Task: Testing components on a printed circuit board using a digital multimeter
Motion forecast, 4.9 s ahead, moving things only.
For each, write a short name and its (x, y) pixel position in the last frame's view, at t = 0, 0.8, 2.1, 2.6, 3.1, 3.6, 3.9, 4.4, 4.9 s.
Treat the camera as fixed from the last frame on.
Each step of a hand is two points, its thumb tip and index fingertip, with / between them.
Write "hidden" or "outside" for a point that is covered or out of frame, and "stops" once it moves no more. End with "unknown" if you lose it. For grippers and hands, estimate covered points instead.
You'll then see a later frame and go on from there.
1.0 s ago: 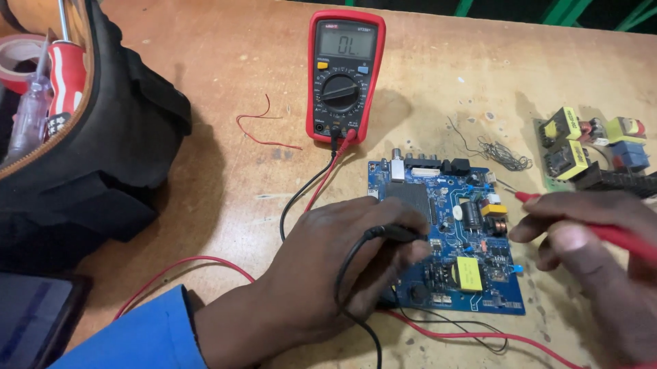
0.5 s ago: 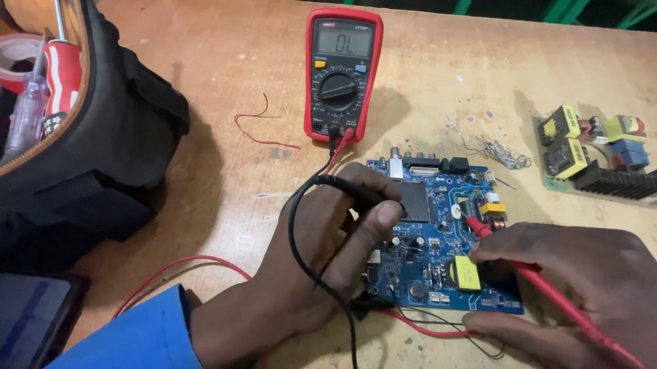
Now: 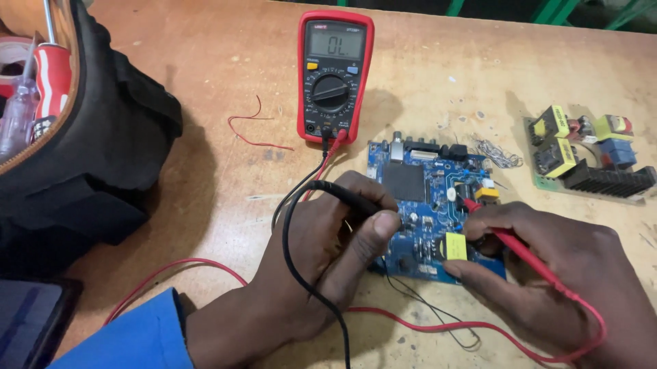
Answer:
red multimeter probe: (515, 246) (517, 238) (481, 252) (477, 261) (469, 270) (468, 270) (468, 271) (463, 281) (474, 273)
black multimeter probe: (353, 200) (408, 268) (362, 231) (362, 270) (361, 279) (361, 288) (364, 278) (370, 261) (314, 193)
thin black wire with taped ends: (436, 313) (436, 313) (323, 318) (319, 321) (321, 325) (326, 331) (328, 332) (329, 328) (315, 253)
left hand: (390, 216)/(392, 222) (409, 257)/(400, 239) (347, 254)/(393, 219) (361, 255)/(395, 229) (359, 262)/(381, 239) (359, 257)/(374, 245) (381, 258)/(386, 246) (387, 249)/(391, 234) (307, 204)/(317, 178)
right hand: (448, 274)/(465, 230) (449, 269)/(467, 223) (422, 284)/(426, 239) (440, 253)/(428, 225) (430, 268)/(411, 251) (426, 269)/(407, 248) (426, 269)/(409, 253) (421, 272)/(403, 259) (432, 263)/(417, 248)

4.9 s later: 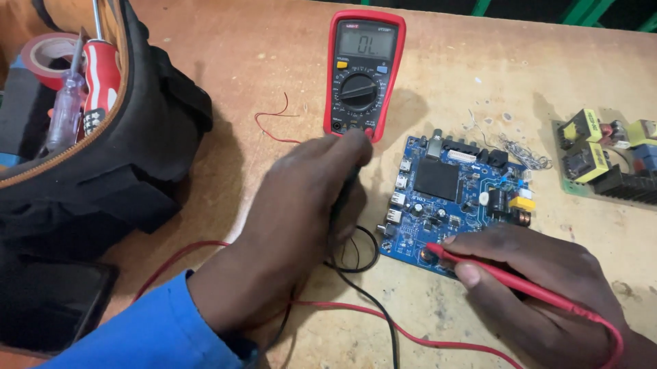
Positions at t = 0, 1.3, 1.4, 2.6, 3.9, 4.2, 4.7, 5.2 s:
blue circuit board: (458, 208) (458, 208) (458, 208) (458, 208) (466, 213) (466, 212) (473, 222) (469, 242)
red multimeter probe: (505, 278) (642, 226) (644, 232) (638, 230) (538, 254) (539, 255) (542, 265) (544, 284)
black multimeter probe: (345, 193) (380, 161) (394, 164) (389, 209) (426, 244) (421, 248) (401, 263) (396, 253)
thin black wire with taped ends: (349, 251) hidden hidden (380, 175) (334, 198) stops
left hand: (337, 203)/(350, 178) (396, 183)/(396, 148) (406, 189)/(407, 157) (355, 278)/(397, 233) (419, 267)/(456, 235) (431, 260)/(456, 225) (430, 257)/(444, 227) (425, 243)/(437, 213)
right hand: (462, 267)/(445, 251) (617, 200)/(591, 193) (615, 207)/(596, 201) (593, 209)/(566, 195) (475, 281)/(479, 228) (474, 280)/(477, 228) (470, 286)/(480, 239) (496, 278)/(474, 240)

